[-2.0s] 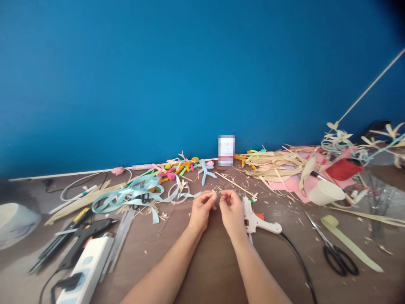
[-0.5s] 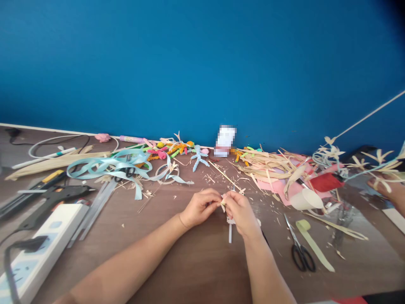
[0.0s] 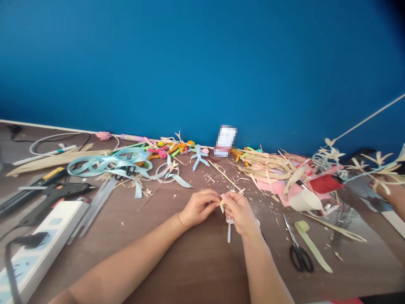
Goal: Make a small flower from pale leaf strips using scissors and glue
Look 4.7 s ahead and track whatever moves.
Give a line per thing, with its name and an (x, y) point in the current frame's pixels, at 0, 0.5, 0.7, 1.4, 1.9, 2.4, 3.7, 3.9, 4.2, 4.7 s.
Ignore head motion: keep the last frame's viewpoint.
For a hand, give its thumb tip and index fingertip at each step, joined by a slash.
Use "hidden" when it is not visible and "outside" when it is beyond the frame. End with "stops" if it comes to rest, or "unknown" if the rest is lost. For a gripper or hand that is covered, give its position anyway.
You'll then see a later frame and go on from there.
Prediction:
small pale leaf flower: (222, 205) (222, 206) (217, 195) (217, 197) (216, 196) (204, 178) (210, 179) (211, 180) (210, 184) (211, 186)
left hand: (219, 203)/(223, 205) (217, 204)/(224, 204) (214, 196)/(217, 195) (215, 196)/(218, 195) (216, 197)/(216, 199) (207, 182)/(206, 184) (211, 183)/(212, 183) (212, 184)/(213, 185) (211, 188)/(213, 187) (212, 189)/(214, 189)
right hand: (221, 194)/(226, 205) (223, 192)/(227, 203) (229, 189)/(228, 199) (217, 198)/(216, 203) (213, 201)/(218, 209) (209, 208)/(213, 217) (260, 184)/(261, 186) (257, 183)/(258, 185) (214, 187)/(215, 190) (214, 190)/(216, 193)

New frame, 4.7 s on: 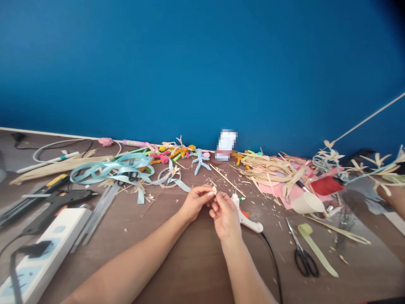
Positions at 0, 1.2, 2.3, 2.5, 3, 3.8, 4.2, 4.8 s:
right hand: (217, 194)/(218, 198) (218, 194)/(216, 195) (219, 196)/(222, 197) (220, 196)/(221, 197) (220, 197)/(218, 198) (216, 200)/(216, 198) (216, 198)/(217, 201) (248, 226)/(243, 209)

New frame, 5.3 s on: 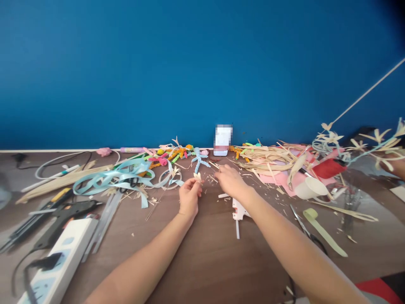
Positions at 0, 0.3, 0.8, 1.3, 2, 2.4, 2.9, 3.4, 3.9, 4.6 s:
small pale leaf flower: (197, 177) (200, 177) (205, 180) (211, 182) (212, 184) (212, 185) (208, 182) (209, 181) stops
white hot glue gun: (240, 209) (240, 209) (240, 209) (240, 209) (240, 209) (240, 209) (240, 209) (254, 196) (234, 203) (235, 204)
left hand: (200, 180)/(200, 182) (203, 180)/(203, 182) (208, 183)/(209, 185) (214, 186)/(213, 188) (214, 188)/(214, 191) (215, 189)/(213, 191) (211, 186)/(210, 189) (212, 185)/(212, 189) (214, 186)/(215, 191) (214, 186)/(215, 190)
right hand: (221, 178)/(218, 180) (216, 176)/(214, 179) (216, 190)/(214, 191) (220, 192)/(218, 192) (220, 194)/(218, 195) (218, 194)/(215, 197) (251, 217)/(246, 202) (248, 202)/(250, 198) (230, 209)/(228, 211) (232, 210)/(229, 210)

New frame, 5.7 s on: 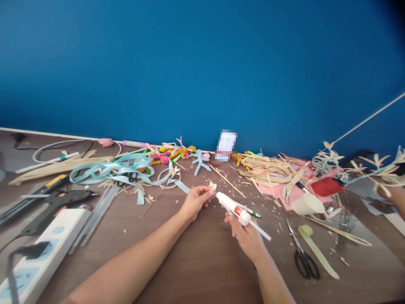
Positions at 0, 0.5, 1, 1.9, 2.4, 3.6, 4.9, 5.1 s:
white hot glue gun: (235, 210) (235, 211) (236, 211) (235, 212) (235, 214) (235, 215) (236, 215) (240, 219)
right hand: (229, 215)/(226, 218) (229, 217)/(226, 221) (230, 216)/(227, 219) (230, 216)/(228, 221) (228, 220)/(230, 224) (229, 219)/(228, 220) (230, 219)/(230, 223) (233, 225)/(237, 227)

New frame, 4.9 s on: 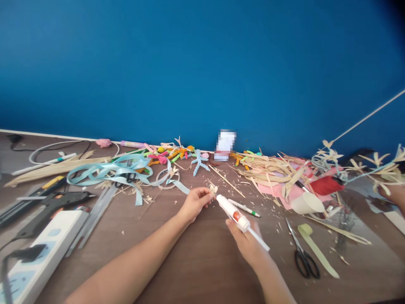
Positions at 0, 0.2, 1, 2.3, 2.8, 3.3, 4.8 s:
small pale leaf flower: (213, 189) (212, 189) (215, 193) (218, 201) (219, 201) (216, 197) (213, 192)
white hot glue gun: (235, 215) (239, 219) (250, 220) stops
left hand: (216, 194)/(214, 197) (215, 192)/(214, 197) (216, 195)/(215, 198) (218, 202)/(219, 204) (218, 203)/(220, 207) (218, 200)/(219, 203) (215, 197)/(216, 196)
right hand: (229, 220)/(229, 223) (232, 225)/(236, 227) (224, 197)/(223, 196) (219, 200)/(219, 201) (219, 201)/(220, 201) (219, 199)/(218, 198) (216, 199)/(214, 202)

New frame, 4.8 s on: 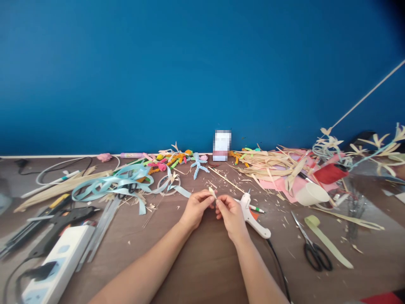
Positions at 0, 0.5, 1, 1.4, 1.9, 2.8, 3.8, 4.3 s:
small pale leaf flower: (213, 193) (213, 194) (213, 195) (216, 198) (221, 197) (218, 202) (214, 196) (214, 196)
left hand: (215, 198)/(217, 197) (215, 199)/(217, 195) (216, 198)/(215, 201) (218, 202)/(220, 204) (219, 205)/(222, 201) (220, 206)/(220, 207) (216, 199)/(214, 199) (217, 202)/(216, 202)
right hand: (217, 199)/(215, 203) (218, 199)/(217, 203) (216, 200)/(216, 203) (220, 199)/(220, 205) (225, 198)/(225, 206) (220, 202)/(222, 204) (218, 204)/(217, 198) (219, 202)/(218, 203)

